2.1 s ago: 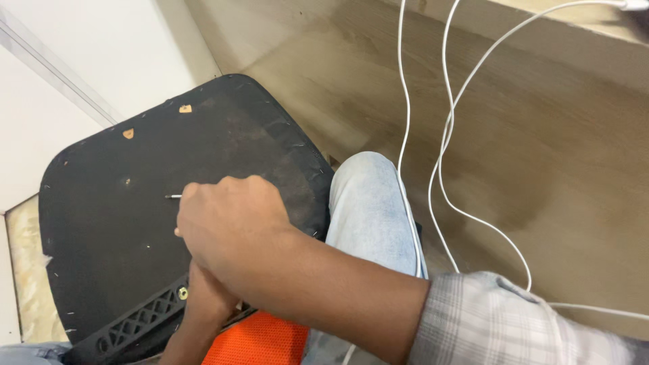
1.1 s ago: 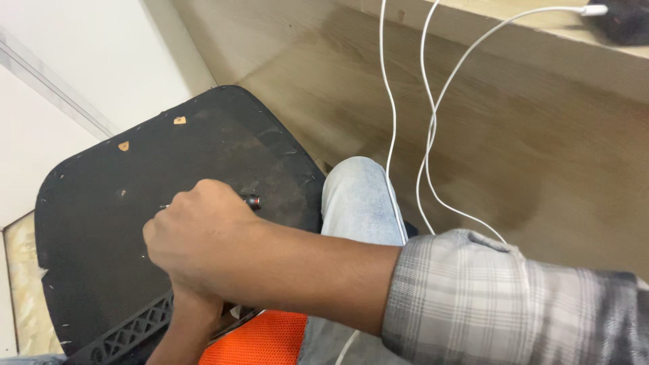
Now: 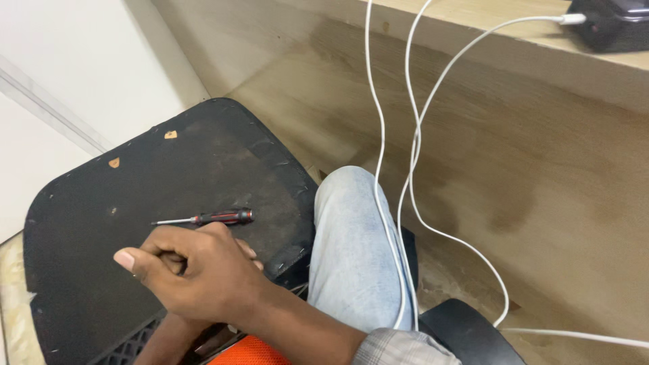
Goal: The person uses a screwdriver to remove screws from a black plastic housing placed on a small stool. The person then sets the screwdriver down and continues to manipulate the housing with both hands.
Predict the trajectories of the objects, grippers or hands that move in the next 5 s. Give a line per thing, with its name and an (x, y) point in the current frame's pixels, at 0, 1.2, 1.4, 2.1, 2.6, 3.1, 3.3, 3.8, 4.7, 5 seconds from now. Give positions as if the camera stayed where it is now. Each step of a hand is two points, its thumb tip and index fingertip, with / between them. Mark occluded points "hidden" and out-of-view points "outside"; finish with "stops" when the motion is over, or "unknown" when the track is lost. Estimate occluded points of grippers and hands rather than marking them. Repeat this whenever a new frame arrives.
black-handled screwdriver: (174, 262) (248, 241) (249, 213) (144, 249) stops
black plastic lattice housing: (145, 340) (145, 340) (145, 340) (145, 340) (129, 305) (139, 314) (135, 316) (110, 323) (123, 329) (123, 329)
long metal screw: hidden (233, 251) (233, 251) (233, 251) (233, 251) (222, 226) (174, 270) (184, 296) hidden hidden
left hand: (239, 262)/(237, 248) (176, 280)/(185, 280) (156, 273)/(170, 278) (66, 299)/(89, 299) (164, 298)/(141, 282) outside/(47, 359) outside/(63, 359) (138, 344)/(105, 310) (149, 304)/(150, 292) (147, 313)/(148, 295)
right hand: (127, 256)/(146, 267) (260, 212)/(270, 216) (265, 199)/(269, 205) (149, 246)/(148, 230) (215, 243)/(202, 240) (203, 235)/(205, 230) (148, 277)/(152, 283) (151, 305)/(163, 298) (143, 314)/(156, 309) (141, 309)/(149, 297)

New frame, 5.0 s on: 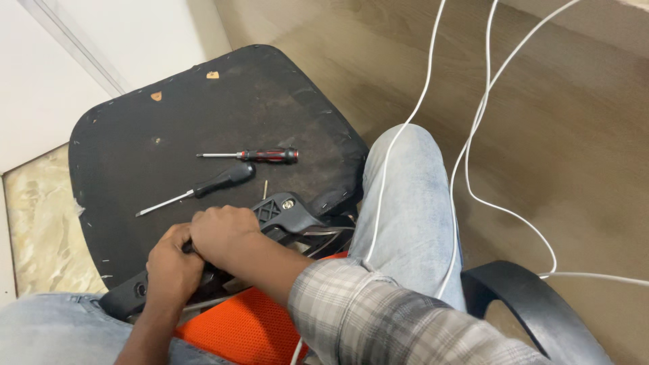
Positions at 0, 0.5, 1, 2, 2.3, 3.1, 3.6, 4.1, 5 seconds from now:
black plastic lattice housing: (198, 250) (193, 249) (193, 252) (191, 253) (189, 253) (202, 244) (204, 240) (204, 239) (200, 234)
left hand: (201, 245)/(202, 229) (213, 253)/(209, 238) (209, 259)/(197, 229) (213, 255)/(192, 231) (212, 262)/(196, 231) (219, 262)/(206, 230) (227, 256)/(206, 228) (216, 249)/(204, 223) (218, 249)/(196, 218)
right hand: (202, 238)/(207, 229) (231, 271)/(201, 242) (221, 263)/(212, 249) (230, 266)/(211, 244) (219, 253)/(213, 233) (218, 253)/(221, 248) (220, 261)/(223, 238) (224, 255)/(206, 229) (215, 240)/(199, 219)

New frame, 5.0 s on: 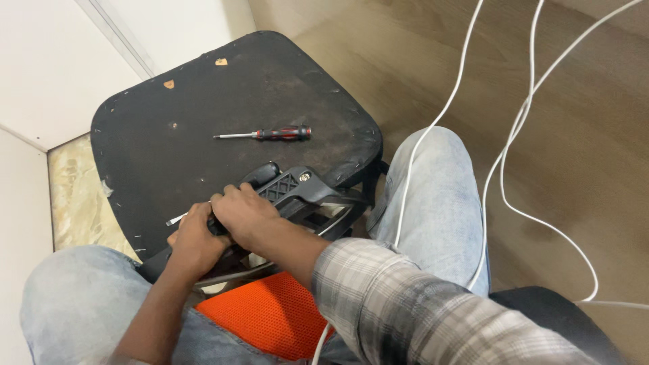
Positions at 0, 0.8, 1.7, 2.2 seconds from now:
right hand: (234, 229)/(219, 208) (244, 237)/(231, 212) (244, 242)/(232, 215) (251, 234)/(224, 213)

